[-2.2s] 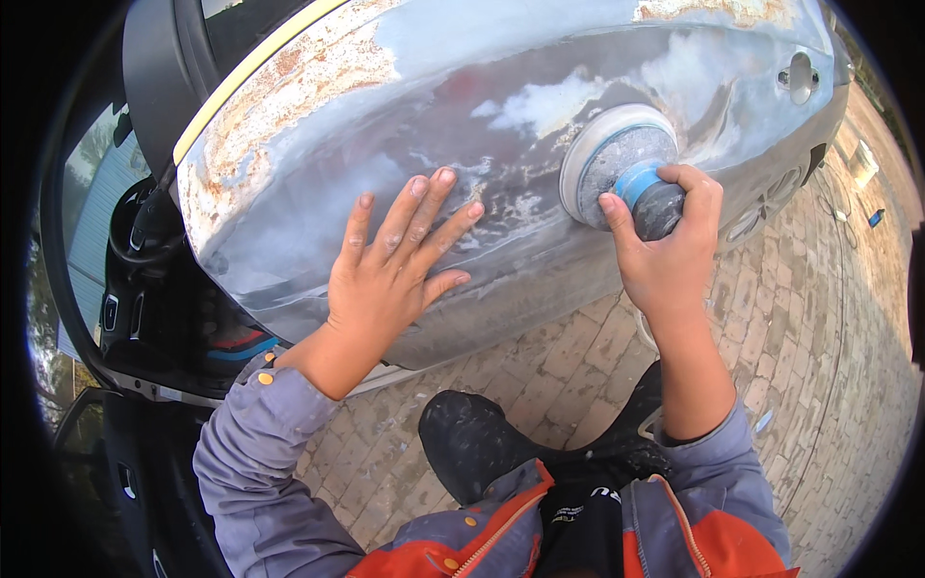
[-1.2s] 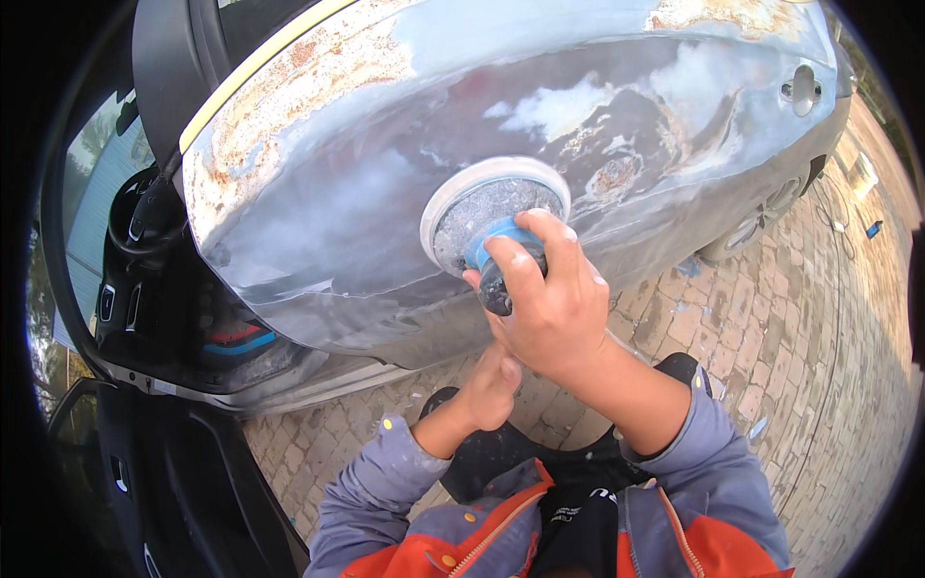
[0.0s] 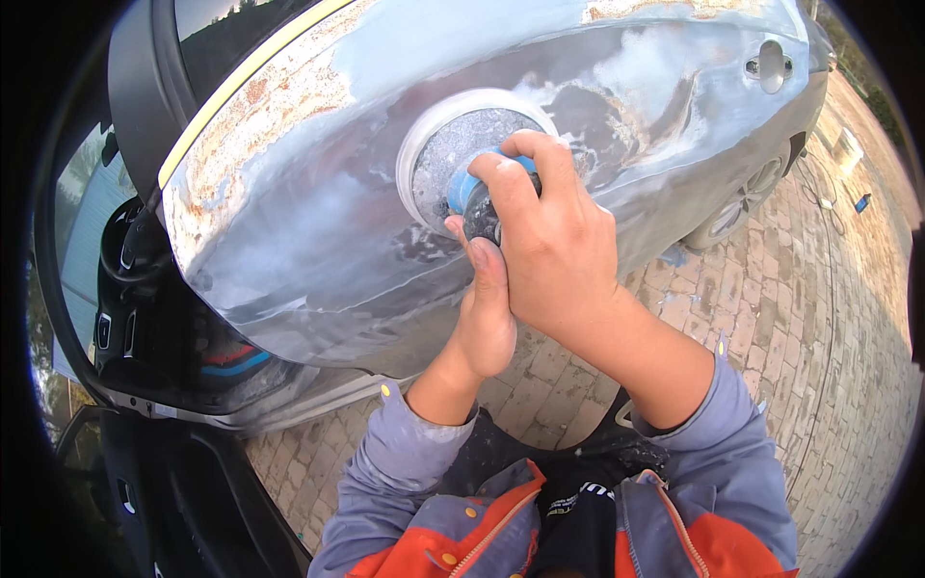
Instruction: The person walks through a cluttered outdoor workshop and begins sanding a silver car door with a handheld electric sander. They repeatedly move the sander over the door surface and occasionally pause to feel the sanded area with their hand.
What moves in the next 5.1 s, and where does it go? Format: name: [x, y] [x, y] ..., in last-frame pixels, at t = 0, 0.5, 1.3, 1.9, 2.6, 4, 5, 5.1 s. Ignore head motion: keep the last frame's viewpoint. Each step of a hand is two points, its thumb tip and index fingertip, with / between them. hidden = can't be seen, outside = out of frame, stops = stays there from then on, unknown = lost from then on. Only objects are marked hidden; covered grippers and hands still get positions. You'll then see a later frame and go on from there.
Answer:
blue and gray orbital sander: [477, 176] [464, 283] [480, 228] [450, 271] [443, 236] [410, 208] [441, 265] [457, 287]
left hand: [466, 248]/[546, 212] [457, 352]/[504, 303] [472, 312]/[552, 280] [453, 344]/[508, 294] [443, 318]/[508, 263] [404, 298]/[496, 240] [456, 350]/[502, 294] [466, 356]/[508, 308]
right hand: [486, 232]/[482, 179] [465, 337]/[452, 300] [489, 292]/[484, 245] [457, 330]/[438, 292] [447, 296]/[429, 247] [430, 279]/[400, 226] [448, 327]/[426, 293] [461, 337]/[440, 313]

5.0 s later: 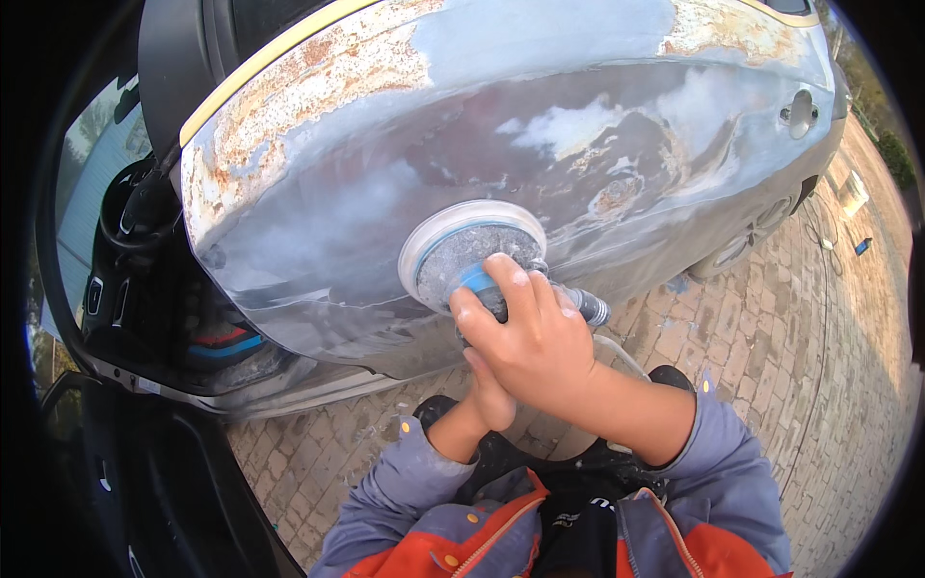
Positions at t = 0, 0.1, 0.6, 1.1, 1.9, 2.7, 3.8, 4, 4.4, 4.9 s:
blue and gray orbital sander: [476, 270] [485, 294] [525, 186] [492, 304] [505, 272] [529, 277] [550, 209] [547, 233] [535, 219] [544, 173]
left hand: [482, 358]/[530, 306] [487, 366]/[530, 320] [516, 254]/[587, 226] [490, 365]/[538, 318] [494, 344]/[558, 301] [534, 343]/[573, 305] [546, 278]/[610, 259] [539, 290]/[605, 267] [522, 287]/[600, 265] [539, 246]/[615, 230]
right hand: [477, 334]/[463, 298] [484, 346]/[469, 320] [537, 248]/[535, 189] [491, 345]/[477, 318] [497, 326]/[488, 283] [526, 324]/[528, 292] [559, 270]/[565, 219] [544, 282]/[545, 229] [536, 283]/[534, 229] [556, 241]/[560, 191]

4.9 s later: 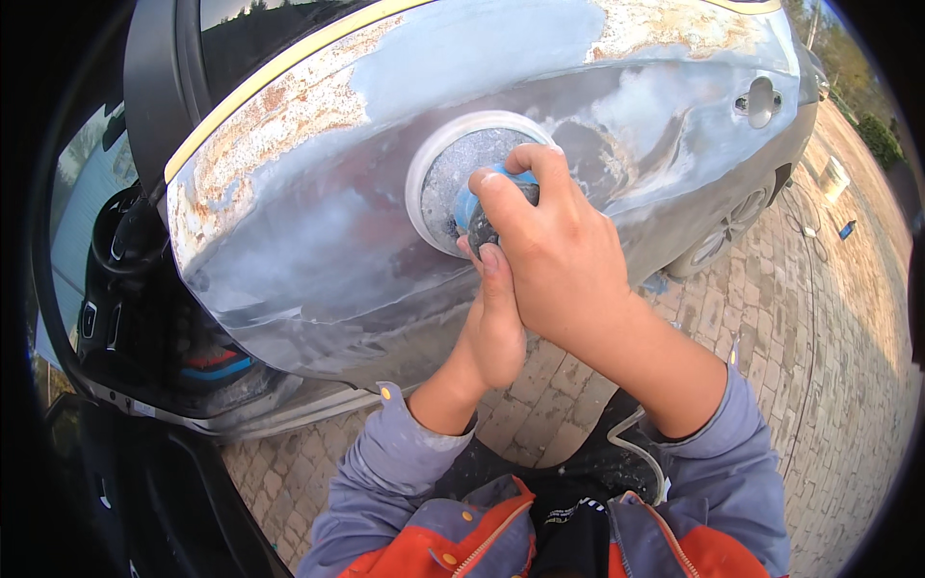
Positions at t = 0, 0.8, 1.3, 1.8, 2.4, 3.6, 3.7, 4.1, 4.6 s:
blue and gray orbital sander: [483, 189] [550, 191] [531, 150] [549, 201] [563, 203] [519, 249] [523, 269] [531, 202] [547, 222]
left hand: [478, 258]/[561, 237] [565, 210]/[616, 202] [546, 196]/[605, 197] [551, 245]/[600, 228] [582, 219]/[626, 214] [524, 314]/[574, 286] [529, 328]/[572, 299] [529, 266]/[591, 251] [543, 264]/[602, 248]
right hand: [499, 251]/[495, 205] [554, 220]/[560, 166] [524, 204]/[548, 146] [546, 243]/[561, 194] [567, 228]/[577, 178] [523, 301]/[523, 260] [523, 312]/[525, 278] [538, 262]/[547, 209] [541, 255]/[564, 208]

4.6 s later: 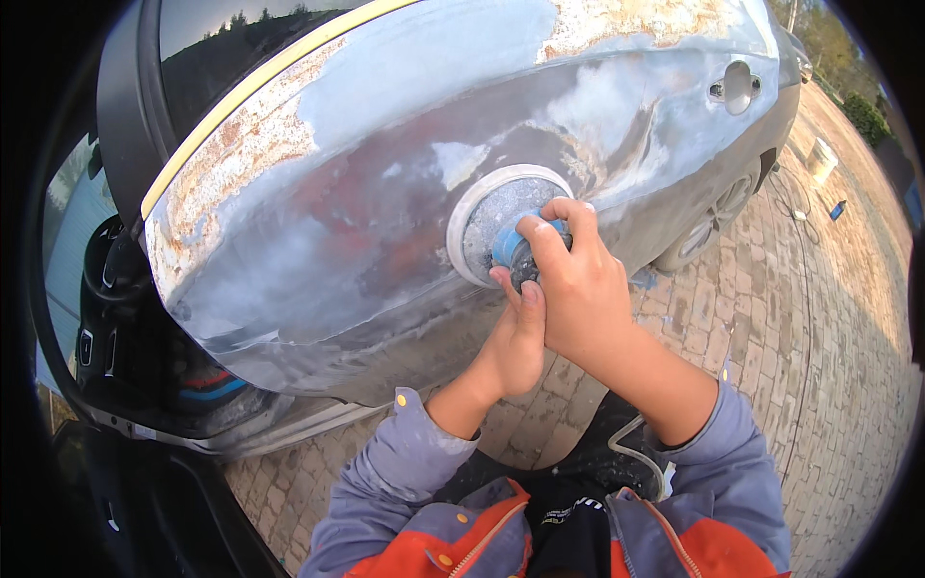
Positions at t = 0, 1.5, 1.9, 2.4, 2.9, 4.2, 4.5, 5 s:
blue and gray orbital sander: [512, 231] [468, 256] [486, 301] [470, 284] [449, 270] [497, 210] [456, 283] [470, 259]
left hand: [508, 275]/[574, 252] [478, 327]/[534, 286] [488, 359]/[527, 329] [478, 349]/[522, 310] [453, 343]/[512, 300] [504, 265]/[557, 239] [460, 354]/[510, 313] [474, 334]/[516, 301]
right hand: [508, 265]/[527, 216] [477, 313]/[467, 266] [484, 350]/[475, 312] [474, 340]/[461, 298] [456, 330]/[439, 285] [493, 254]/[512, 208] [459, 334]/[450, 303] [471, 320]/[471, 277]

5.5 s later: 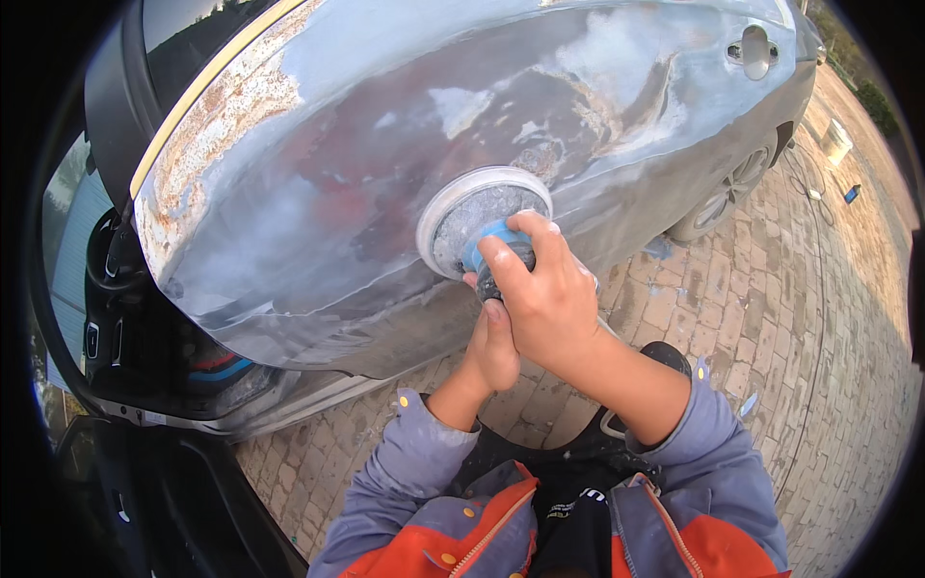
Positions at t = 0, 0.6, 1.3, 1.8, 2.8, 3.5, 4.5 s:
blue and gray orbital sander: [487, 233] [498, 215] [521, 179] [544, 147] [495, 147] [512, 224] [516, 182]
left hand: [493, 306]/[545, 280] [497, 280]/[564, 260] [516, 222]/[587, 209] [557, 182]/[620, 185] [494, 199]/[583, 188] [521, 279]/[578, 248] [504, 217]/[586, 200]
right hand: [494, 299]/[488, 251] [510, 266]/[506, 216] [532, 226]/[540, 172] [546, 190]/[568, 131] [504, 205]/[509, 148] [523, 269]/[516, 219] [512, 227]/[521, 165]

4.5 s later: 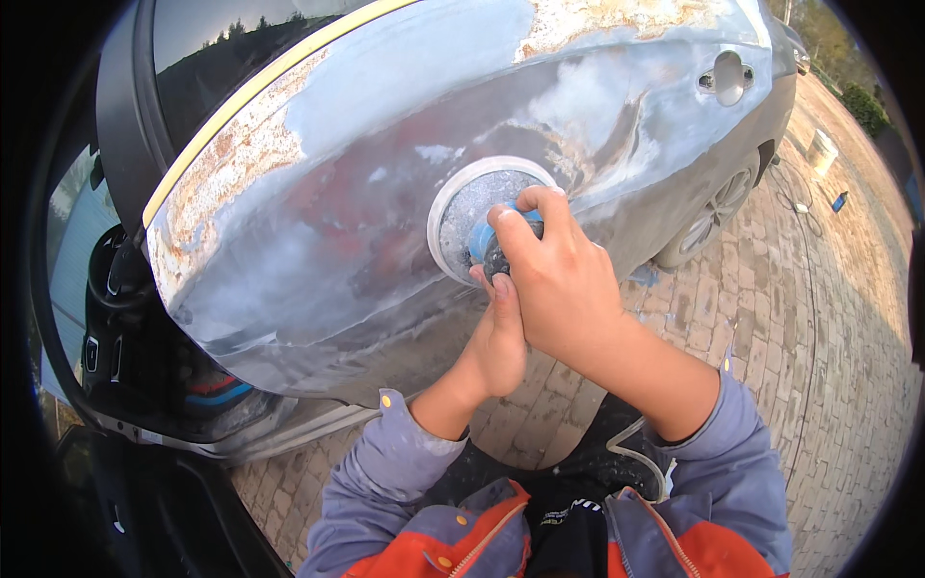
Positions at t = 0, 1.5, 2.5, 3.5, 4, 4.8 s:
blue and gray orbital sander: [494, 227] [502, 214] [515, 209] [498, 274] [594, 143] [611, 195]
left hand: [481, 261]/[561, 240] [510, 255]/[574, 238] [524, 221]/[583, 211] [513, 327]/[539, 305] [463, 214]/[415, 132] [434, 264]/[399, 196]
right hand: [493, 267]/[499, 211] [496, 253]/[519, 200] [515, 231]/[532, 184] [497, 311]/[503, 282] [579, 153]/[623, 119] [596, 204]/[635, 180]

